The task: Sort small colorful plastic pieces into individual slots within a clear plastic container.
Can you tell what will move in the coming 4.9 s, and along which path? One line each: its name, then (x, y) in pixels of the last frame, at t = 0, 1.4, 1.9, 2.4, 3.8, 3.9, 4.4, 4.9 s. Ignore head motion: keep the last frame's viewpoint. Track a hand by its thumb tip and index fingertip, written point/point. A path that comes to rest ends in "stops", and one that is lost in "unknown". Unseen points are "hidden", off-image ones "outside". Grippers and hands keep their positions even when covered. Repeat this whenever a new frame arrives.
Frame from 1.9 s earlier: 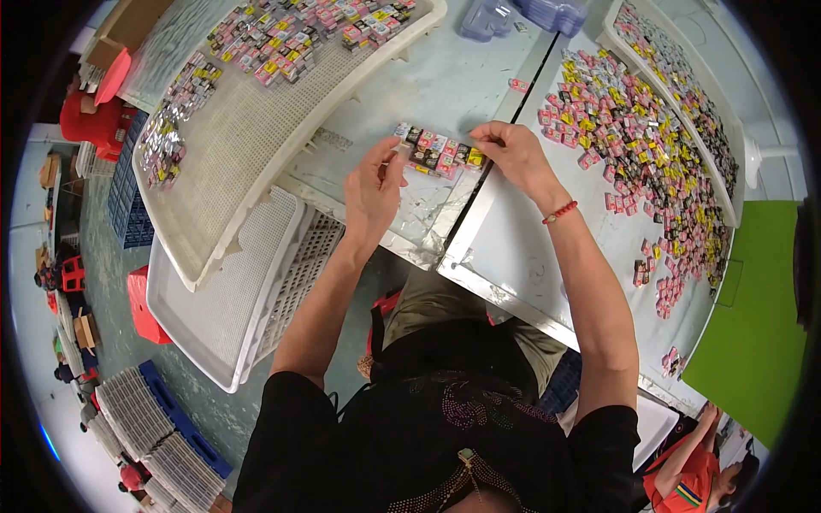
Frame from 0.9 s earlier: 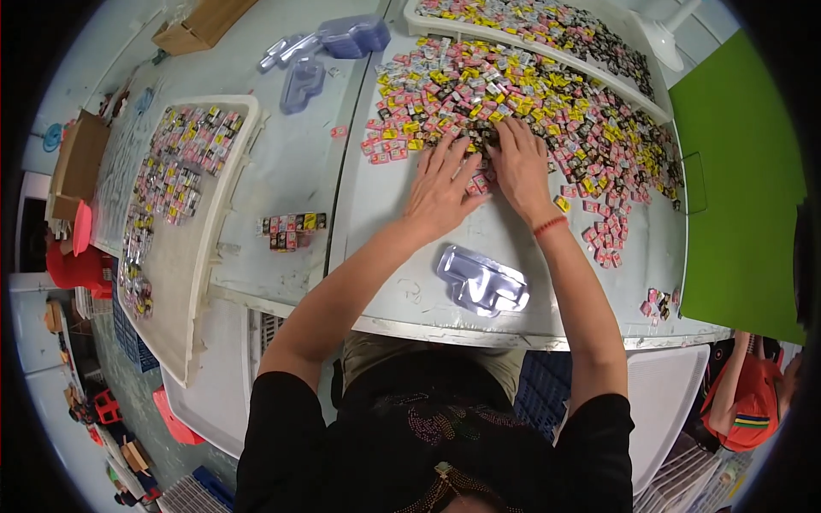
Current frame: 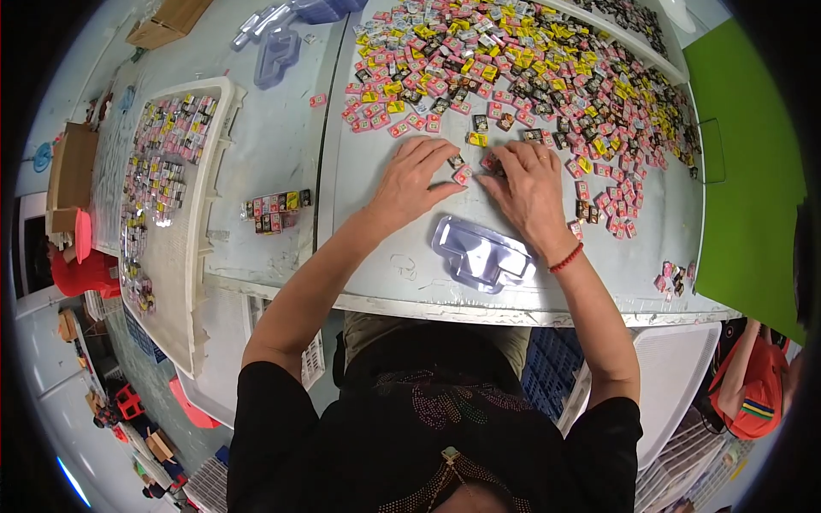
small yellow piece: hidden hidden hidden hidden (427, 193) (427, 196) (436, 194) (437, 209)
small pink piece: hidden hidden hidden hidden (407, 212) (410, 198) (422, 192) (427, 192)
left hand: (458, 189)/(455, 149) (424, 76)/(366, 33) (462, 165)/(400, 101) (451, 172)/(441, 138) (418, 221)/(410, 201) (420, 208)/(413, 185) (435, 204)/(432, 170) (412, 173)/(414, 156)
right hand: (488, 175)/(496, 150) (395, 20)/(413, 8) (356, 49)/(378, 29) (372, 108)/(366, 82) (464, 202)/(462, 178) (470, 193)/(468, 172) (461, 184)/(452, 162) (477, 172)/(469, 156)

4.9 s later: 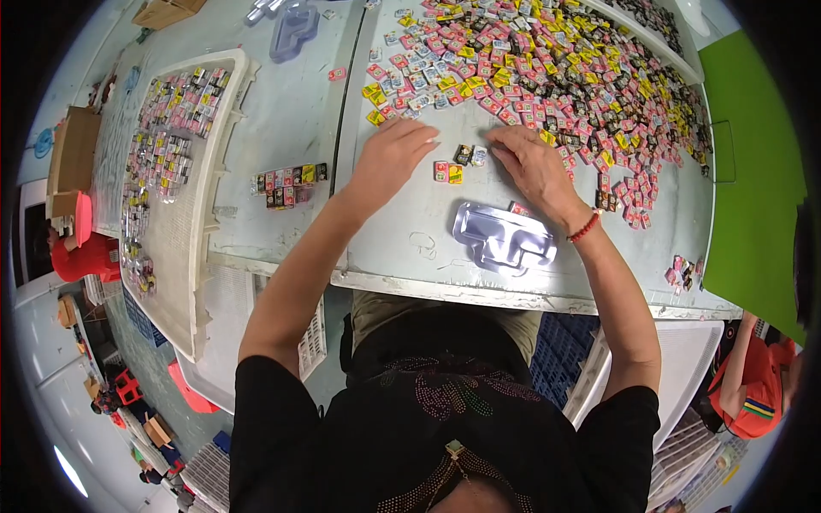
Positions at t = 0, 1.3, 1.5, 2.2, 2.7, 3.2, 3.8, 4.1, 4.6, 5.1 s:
small yellow piece: (455, 174) (455, 174) (455, 174) (455, 174) (455, 174) (458, 196) (477, 184) (486, 178) (499, 169) (491, 168)
small pink piece: (440, 171) (440, 171) (440, 171) (440, 171) (454, 169) (452, 167) (453, 163) stops
small pink piece: (459, 133) (459, 133) (459, 133) (459, 133) (438, 165) (435, 156) stops
small yellow piece: hidden (543, 138) (535, 143) (503, 164) (496, 164) (498, 165) (500, 165) (501, 165) (520, 168) (501, 170)
left hand: (430, 151)/(433, 134) (502, 152)/(509, 137) (518, 142)/(527, 126) (421, 185)/(415, 159) (437, 180)/(440, 150) (417, 192)/(427, 156) (420, 181)/(426, 154) (421, 175)/(427, 154) (426, 177)/(415, 153) (449, 182)/(456, 143)
right hand: (496, 153)/(489, 137) (549, 162)/(550, 148) (543, 140)/(547, 134) (505, 170)/(508, 156) (498, 176)/(492, 150) (459, 190)/(466, 177) (455, 188)/(457, 175) (457, 186)/(456, 176) (518, 178)/(526, 162) (492, 184)/(500, 144)

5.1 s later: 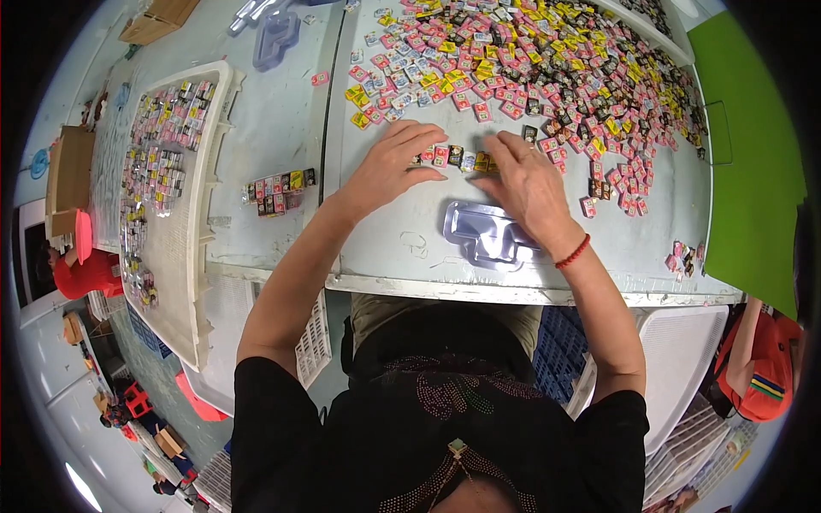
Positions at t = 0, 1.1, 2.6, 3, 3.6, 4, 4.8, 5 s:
small yellow piece: (481, 162) hidden (518, 222) (517, 223) (517, 223) (520, 224) (519, 224) hidden
small pink piece: (440, 155) (445, 154) (483, 218) (482, 220) (481, 221) (485, 220) stops
small black piece: (455, 155) (459, 153) (495, 221) stops
small pale blue piece: (468, 162) (471, 157) (507, 225) stops
small pink piece: (426, 154) (434, 154) (476, 223) (474, 224) (474, 223) (477, 223) stops
small black piece: (416, 159) hidden hidden (454, 221) (457, 215) (460, 215) (460, 218) (467, 218)
left hand: (439, 178)/(444, 139) (441, 169)/(448, 143) (465, 233)/(475, 206) (461, 231)/(461, 209) (451, 228)/(454, 217) (459, 231)/(461, 218) (462, 228)/(460, 216) (461, 223)/(462, 212)
right hand: (482, 178)/(488, 137) (476, 167)/(472, 142) (488, 267)/(522, 225) stops

